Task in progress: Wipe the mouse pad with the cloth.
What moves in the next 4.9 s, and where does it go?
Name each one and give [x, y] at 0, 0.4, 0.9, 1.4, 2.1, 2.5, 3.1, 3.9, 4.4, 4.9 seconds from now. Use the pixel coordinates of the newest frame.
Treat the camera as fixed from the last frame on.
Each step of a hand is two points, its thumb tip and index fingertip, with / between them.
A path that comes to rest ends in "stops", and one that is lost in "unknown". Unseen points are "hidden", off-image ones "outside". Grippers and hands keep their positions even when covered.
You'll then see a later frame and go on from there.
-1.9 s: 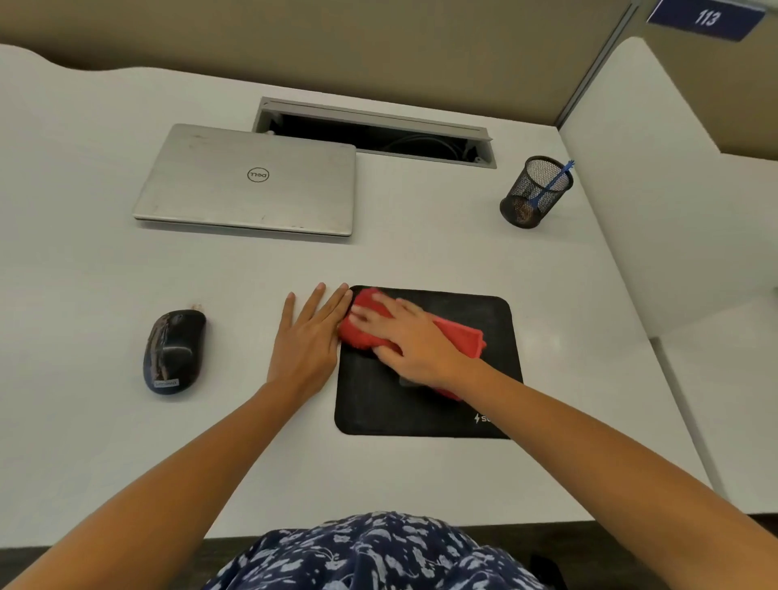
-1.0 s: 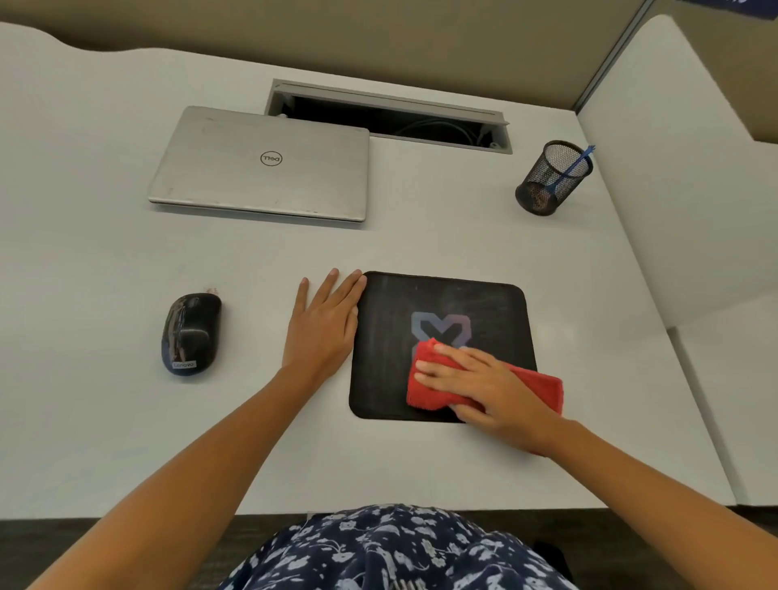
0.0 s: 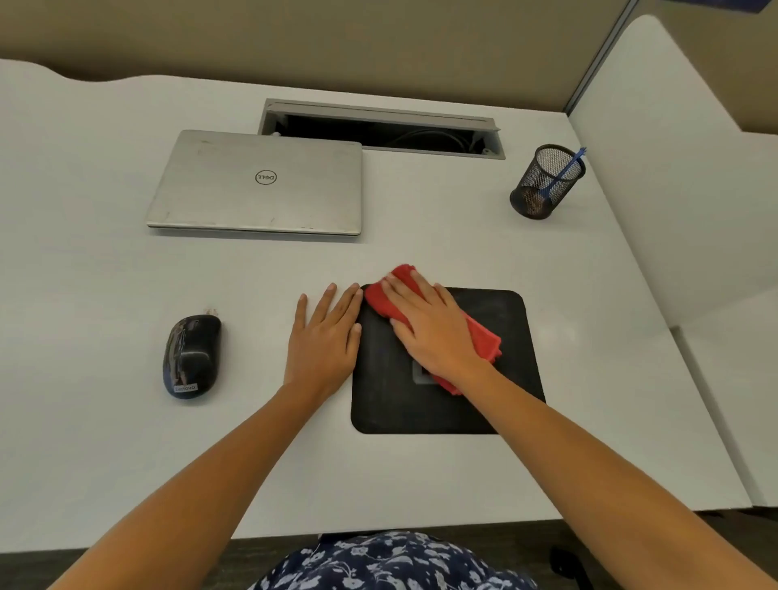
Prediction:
red cloth: [433, 326] [475, 330] [514, 350] [446, 404] [442, 379] [435, 341] [458, 397] [466, 376] [441, 378] [422, 318]
right hand: [394, 315]/[390, 280] [430, 311]/[446, 277] [474, 318]/[482, 289] [404, 422]/[381, 384] [400, 400]/[382, 358] [401, 334]/[386, 299] [421, 404]/[393, 371] [433, 371]/[407, 341] [407, 390]/[378, 357] [388, 307]/[373, 274]

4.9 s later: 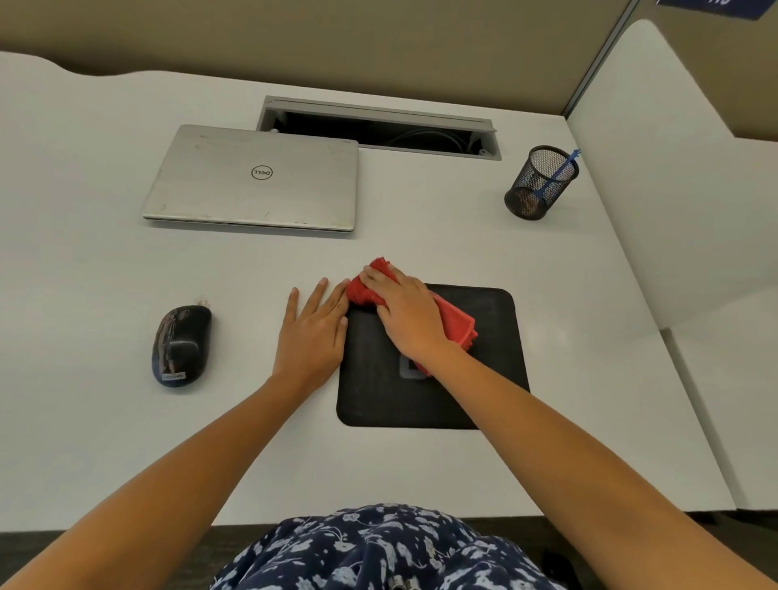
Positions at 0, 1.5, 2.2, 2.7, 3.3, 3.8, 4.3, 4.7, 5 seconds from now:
red cloth: [411, 314] [415, 331] [453, 400] [432, 399] [439, 398] [433, 407] [435, 410] [456, 421] [419, 412]
right hand: [378, 301]/[364, 269] [384, 346]/[352, 316] [409, 422]/[375, 392] [395, 422]/[364, 391] [394, 421]/[368, 385] [385, 429]/[360, 385] [386, 436]/[362, 394] [417, 448]/[385, 410] [388, 438]/[357, 403]

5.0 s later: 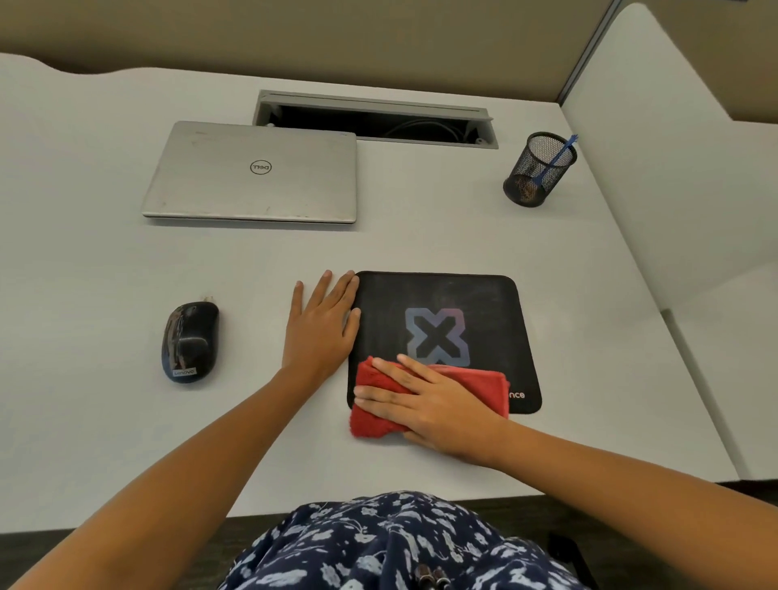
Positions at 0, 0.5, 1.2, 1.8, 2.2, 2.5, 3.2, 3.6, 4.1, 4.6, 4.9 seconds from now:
red cloth: [429, 399] [428, 400] [430, 332] [443, 382] [419, 306] [515, 325] [512, 330] [454, 325] [536, 330] [412, 327] [503, 329]
right hand: [400, 426]/[368, 392] [392, 426]/[359, 391] [395, 341]/[375, 304] [400, 391]/[377, 355] [377, 296]/[375, 263] [479, 299]/[475, 270] [484, 301]/[482, 275] [412, 297]/[412, 271] [505, 294]/[508, 271] [379, 298]/[376, 268] [471, 298]/[469, 273]

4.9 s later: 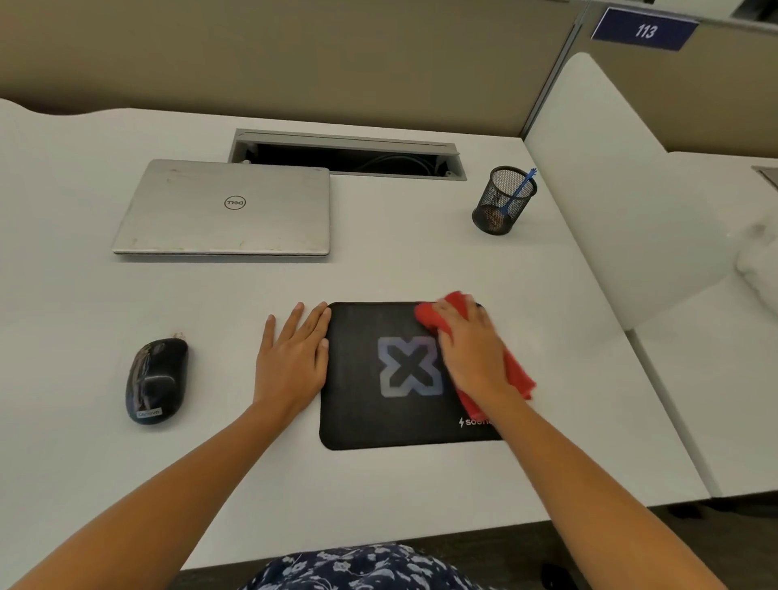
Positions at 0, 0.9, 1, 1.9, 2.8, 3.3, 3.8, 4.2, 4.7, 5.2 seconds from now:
red cloth: [475, 355] [487, 377] [474, 354] [471, 351] [422, 346] [510, 408] [427, 423] [451, 423] [387, 352] [497, 350]
right hand: [443, 326]/[441, 301] [445, 354]/[441, 324] [437, 330]/[438, 300] [425, 331]/[425, 300] [380, 344]/[377, 310] [465, 399]/[454, 360] [387, 441]/[361, 407] [408, 445]/[383, 409] [348, 341]/[346, 310] [463, 325]/[478, 296]

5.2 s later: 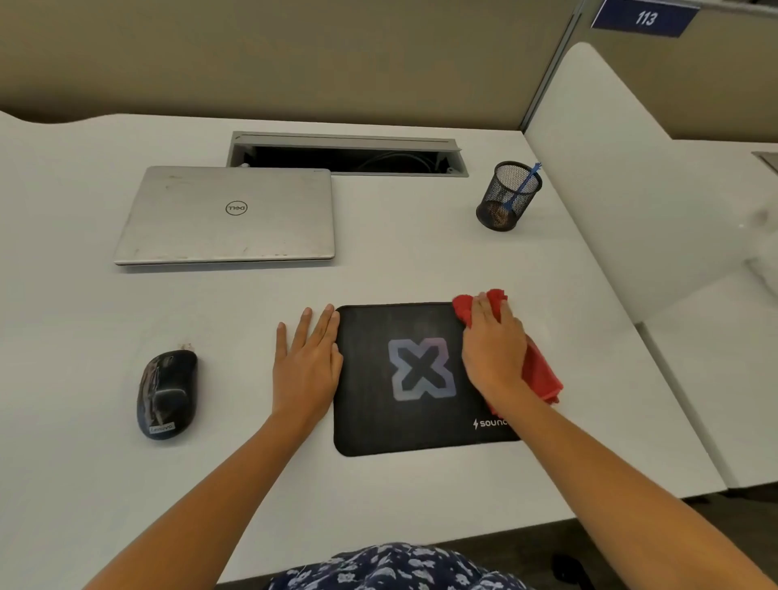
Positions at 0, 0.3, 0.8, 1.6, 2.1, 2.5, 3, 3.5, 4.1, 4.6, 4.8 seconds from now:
red cloth: [508, 349] [400, 360] [494, 357] [444, 388] [414, 339] [413, 402] [407, 354] [457, 336] [460, 386] [541, 381] [522, 346]
left hand: [335, 342]/[329, 313] [333, 343]/[330, 315] [334, 343]/[329, 312] [332, 343]/[330, 312] [331, 343]/[330, 312] [331, 343]/[330, 313] [336, 340]/[330, 312] [337, 341]/[329, 311] [332, 342]/[328, 312] [334, 340]/[329, 311] [316, 332]/[313, 314]
right hand: [473, 325]/[487, 295] [363, 344]/[365, 314] [457, 329]/[469, 301] [398, 385]/[395, 346] [373, 339]/[363, 302] [371, 415]/[347, 380] [361, 357]/[359, 317] [409, 322]/[416, 289] [425, 394]/[410, 355] [508, 340]/[509, 309] [529, 306]/[514, 302]

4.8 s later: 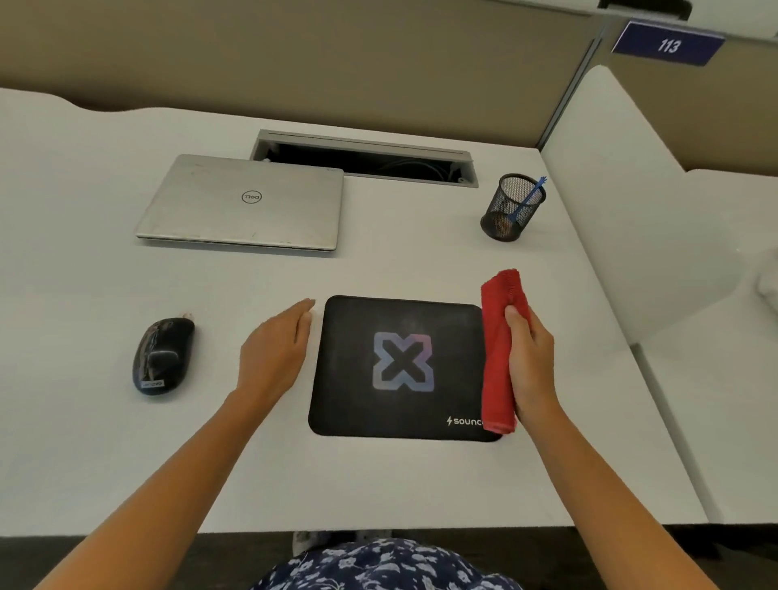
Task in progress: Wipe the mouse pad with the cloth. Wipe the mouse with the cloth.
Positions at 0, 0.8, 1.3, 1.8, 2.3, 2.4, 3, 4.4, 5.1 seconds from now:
red cloth: [502, 348] [277, 334] [207, 335] [202, 343] [192, 345] [192, 348] [185, 351] [198, 356] [201, 336]
left hand: [305, 313]/[307, 298] [159, 392]/[82, 361] [181, 384]/[131, 370] [176, 380]/[137, 365] [168, 382]/[126, 365] [167, 385]/[125, 361] [170, 381]/[135, 361] [171, 386]/[129, 363] [168, 380]/[129, 360]
right hand: [511, 308]/[500, 305] [256, 294]/[250, 280] [161, 312]/[149, 285] [158, 339]/[134, 321] [161, 361]/[123, 343] [162, 366]/[122, 348] [176, 325]/[143, 327] [189, 380]/[150, 392] [178, 322]/[142, 320]

